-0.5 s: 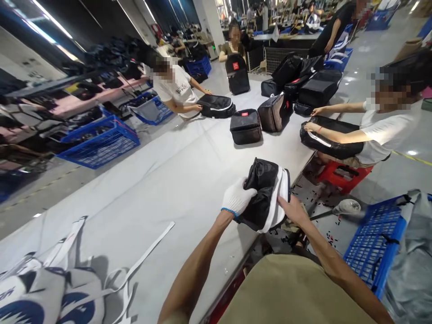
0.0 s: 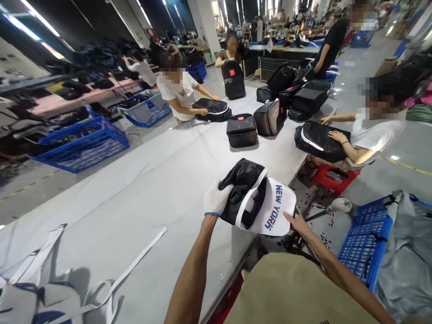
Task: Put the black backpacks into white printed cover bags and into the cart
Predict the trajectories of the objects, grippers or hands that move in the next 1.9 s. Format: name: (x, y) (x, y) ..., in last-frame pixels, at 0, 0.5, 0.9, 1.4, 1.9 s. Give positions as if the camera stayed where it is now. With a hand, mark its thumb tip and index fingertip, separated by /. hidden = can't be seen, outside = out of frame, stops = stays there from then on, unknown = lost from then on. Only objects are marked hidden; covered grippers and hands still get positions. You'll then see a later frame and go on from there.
black-lined white NEW YORK backpack: (257, 198) (281, 217) (319, 244) (347, 219) (339, 202)
left hand: (231, 184)/(229, 184) (268, 188)/(264, 185) (306, 226)/(308, 198) (329, 195)/(340, 190) (338, 174)/(326, 183)
right hand: (286, 213)/(285, 217) (273, 203)/(268, 192) (333, 219)/(330, 218) (361, 204)/(373, 218) (339, 176)/(348, 188)

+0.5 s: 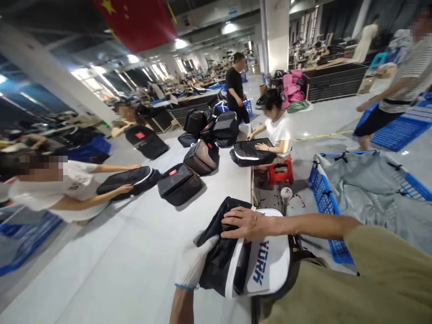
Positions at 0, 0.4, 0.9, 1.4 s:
black-lined white NEW YORK backpack: (246, 249) (288, 242) (294, 203) (285, 193)
left hand: (217, 233)/(216, 231) (274, 235)/(260, 210) (275, 193)/(279, 184) (271, 173)/(270, 184)
right hand: (234, 241)/(222, 236) (283, 213)/(282, 213) (294, 185)/(305, 189) (275, 173)/(285, 177)

